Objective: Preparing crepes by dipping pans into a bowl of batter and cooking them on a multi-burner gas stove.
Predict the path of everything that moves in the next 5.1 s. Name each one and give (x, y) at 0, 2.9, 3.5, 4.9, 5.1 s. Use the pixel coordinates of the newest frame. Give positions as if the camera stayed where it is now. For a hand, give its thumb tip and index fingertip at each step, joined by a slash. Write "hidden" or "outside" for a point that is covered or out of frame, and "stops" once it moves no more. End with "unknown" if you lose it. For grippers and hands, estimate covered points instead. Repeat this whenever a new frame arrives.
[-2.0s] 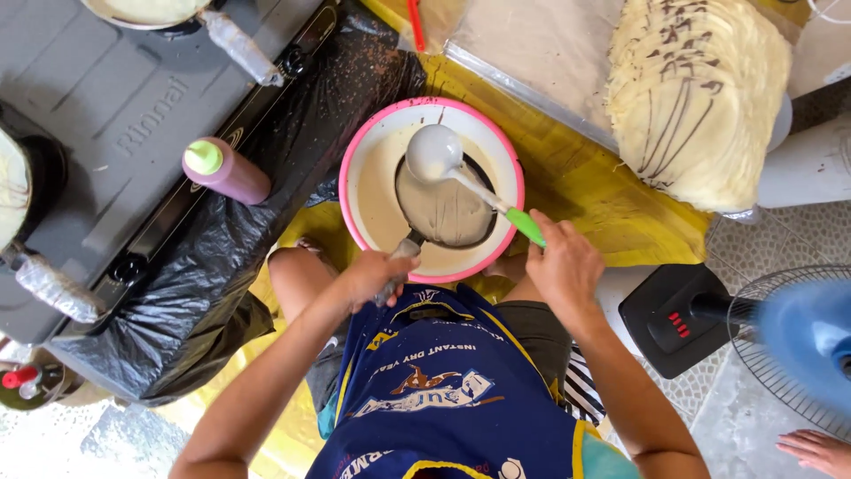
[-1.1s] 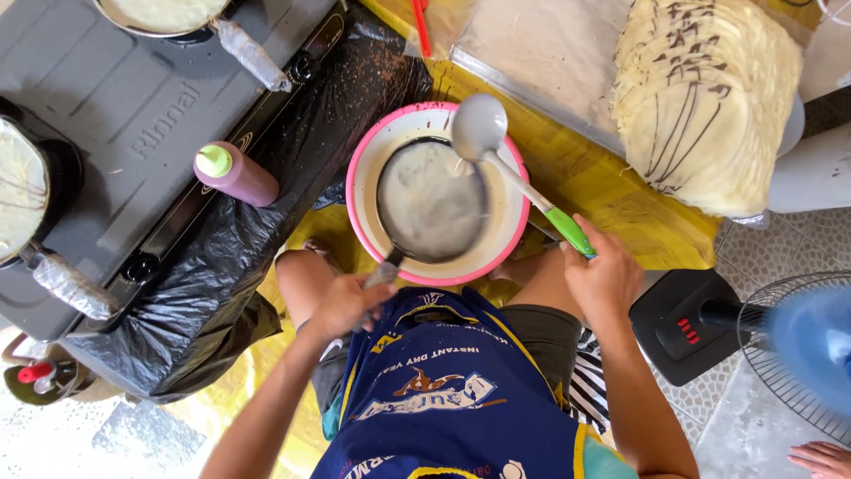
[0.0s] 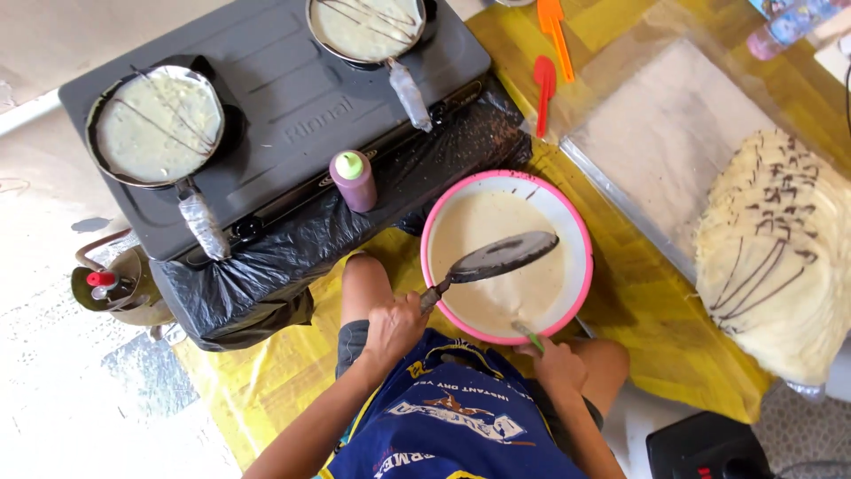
ladle with green handle: (527, 334) (539, 346) stops
black crepe pan with wrapped handle: (503, 257) (451, 258) (458, 258) (451, 235) (457, 197)
black crepe pan with wrapped handle: (366, 21) (366, 21) (366, 21) outside outside
left hand: (435, 308)/(411, 309) (431, 342)/(419, 347) (432, 341)/(417, 348) (428, 322)/(416, 330) (433, 281)/(426, 291)
right hand: (534, 350)/(539, 336) (592, 378)/(589, 376) (590, 378)/(595, 382) (416, 75)/(403, 106) (395, 59)/(387, 70)

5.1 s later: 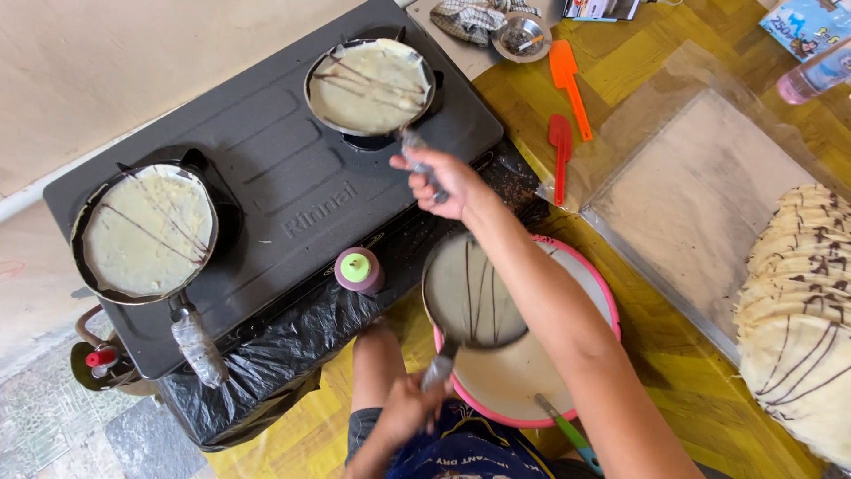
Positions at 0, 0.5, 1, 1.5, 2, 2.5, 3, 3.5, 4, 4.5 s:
purple squeeze bottle with green cap: (358, 270) (358, 270) (358, 270) (358, 270) (358, 270) (358, 270) (358, 270) (358, 270) (502, 300) (591, 391)
black crepe pan with wrapped handle: (476, 290) (375, 85) (379, 96) (385, 108) stops
black crepe pan with wrapped handle: (370, 88) (681, 184) outside outside outside (777, 175) (603, 208) (203, 341) (352, 326) (535, 366)
left hand: (453, 385)/(446, 393) (397, 152)/(401, 172) (376, 165)/(392, 179) (426, 273)/(395, 255) (522, 343)/(501, 304) (526, 388)/(519, 354) (563, 387)/(551, 345) (305, 455)/(306, 464) (347, 474)/outside (487, 477)/(473, 469)
right hand: (403, 153)/(395, 163) (707, 321)/(669, 285) (850, 352)/outside outside outside outside (611, 357)/(610, 364) (386, 340)/(412, 283) (477, 313)/(509, 268) (574, 432)/(596, 378)

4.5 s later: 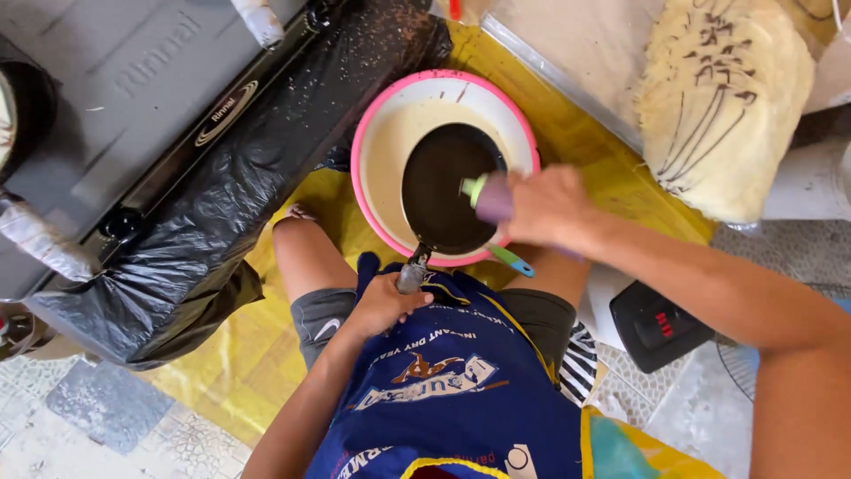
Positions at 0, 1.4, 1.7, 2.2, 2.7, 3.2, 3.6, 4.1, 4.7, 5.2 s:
ladle with green handle: (508, 258) (508, 258) (512, 223) (540, 205) (511, 150) (505, 160) (500, 160) (531, 166) (528, 192) (499, 237)
purple squeeze bottle with green cap: (512, 202) (238, 132) stops
black crepe pan with wrapped handle: (455, 188) (276, 165) (409, 177) (449, 163) (426, 141) (421, 110) (480, 176) (501, 169) (449, 159) (476, 188)
left hand: (429, 301)/(416, 301) (327, 311)/(318, 313) (381, 271)/(358, 297) (397, 232)/(373, 252) (384, 216)/(383, 244) (419, 229)/(423, 245) (433, 227)/(426, 251) (439, 260)/(429, 276) (392, 236)/(356, 252) (368, 248)/(365, 256)
right hand: (498, 236)/(514, 184) (465, 229)/(457, 229) (533, 229)/(532, 228) (608, 249)/(600, 224) (589, 217)/(581, 188) (605, 233)/(593, 206) (565, 233)/(565, 202) (593, 246)/(597, 214) (567, 248)/(572, 230) (532, 267)/(524, 249)

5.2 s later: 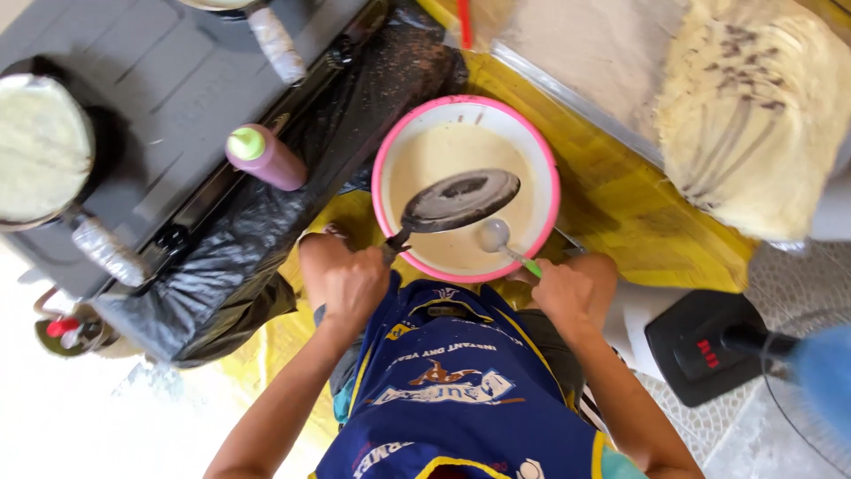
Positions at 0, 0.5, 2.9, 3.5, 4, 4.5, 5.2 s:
ladle with green handle: (512, 253) (505, 265) (527, 276) stops
purple squeeze bottle with green cap: (266, 157) (266, 157) (266, 157) (274, 155) (281, 152) (503, 221) (499, 170)
black crepe pan with wrapped handle: (461, 201) (436, 187) hidden (53, 168) stops
black crepe pan with wrapped handle: (35, 150) (35, 150) outside (219, 139) (188, 236) (461, 212) (385, 167)
left hand: (375, 260)/(372, 267) (397, 250)/(384, 266) unknown
right hand: (543, 283)/(536, 265) (507, 286)/(516, 263) (798, 86)/outside (361, 260)/(366, 261) (266, 169)/(292, 132) (504, 245)/(516, 210) (466, 192)/(507, 150)

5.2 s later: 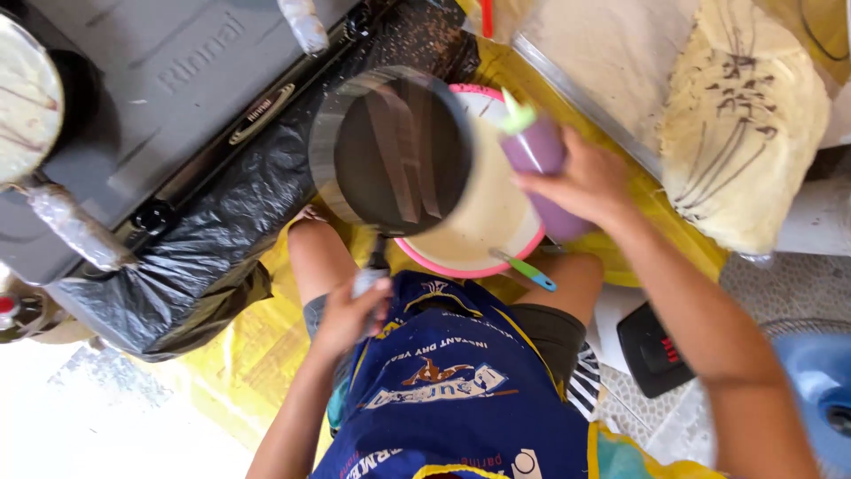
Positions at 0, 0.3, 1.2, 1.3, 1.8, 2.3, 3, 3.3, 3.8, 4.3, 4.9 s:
ladle with green handle: (524, 269) (524, 269) (553, 212) (569, 213) (535, 198) (544, 143) (547, 176) (543, 180) (578, 166) (568, 200) (576, 205)
purple squeeze bottle with green cap: (545, 170) (278, 134) (273, 140) stops
black crepe pan with wrapped handle: (396, 152) (56, 205) (444, 181) (456, 175) (469, 166) (442, 151) (495, 183) (508, 194) (530, 196) (513, 179) (472, 188)
left hand: (387, 282)/(385, 298) (219, 348)/(231, 354) (398, 267)/(369, 283) (410, 250)/(371, 261) (422, 226)/(414, 252) (402, 240)/(416, 265) (451, 224)/(441, 251) (456, 262)/(443, 278) (462, 292)/(458, 308) (446, 279)/(442, 296) (419, 268)/(389, 269)
right hand: (505, 189)/(542, 149) (268, 170)/(281, 108) (596, 238)/(595, 239) (616, 247)/(619, 242) (597, 262)/(599, 233) (614, 221)/(613, 194) (596, 252)/(605, 222) (580, 251)/(590, 226) (630, 256)/(636, 231) (626, 282)/(633, 259) (607, 269)/(618, 250)

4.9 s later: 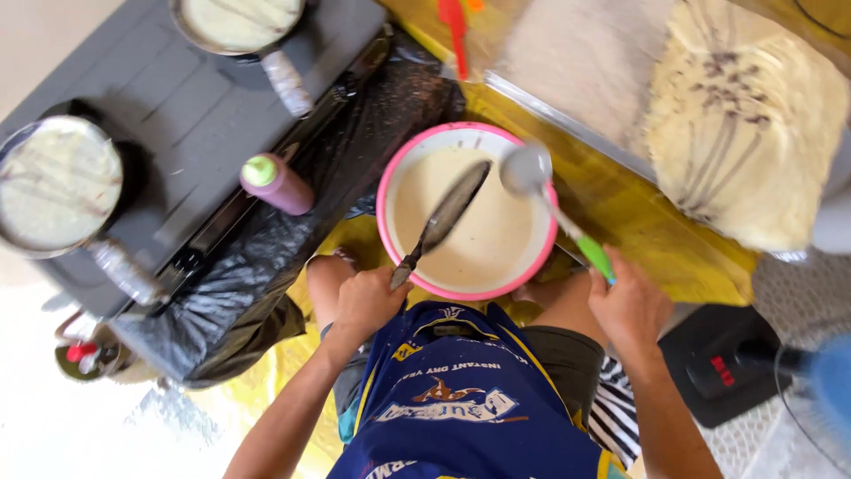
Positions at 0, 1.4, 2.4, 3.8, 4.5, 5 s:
ladle with green handle: (555, 210) hidden (535, 286) stops
purple squeeze bottle with green cap: (277, 184) (277, 184) (277, 184) (277, 184) (485, 229) (550, 270)
black crepe pan with wrapped handle: (239, 16) outside outside (133, 217) (421, 227) (454, 211)
black crepe pan with wrapped handle: (455, 206) (423, 197) outside stops
left hand: (413, 284)/(386, 288) (424, 265)/(421, 282) (349, 187)/(391, 231) (285, 333)/(269, 332) (424, 316)/(419, 333) (448, 303)/(441, 320)
right hand: (597, 270)/(608, 251) (268, 62)/(266, 82) (718, 143)/(707, 133) (313, 208)/(335, 160) (471, 251)/(485, 211) (518, 291)/(541, 250)

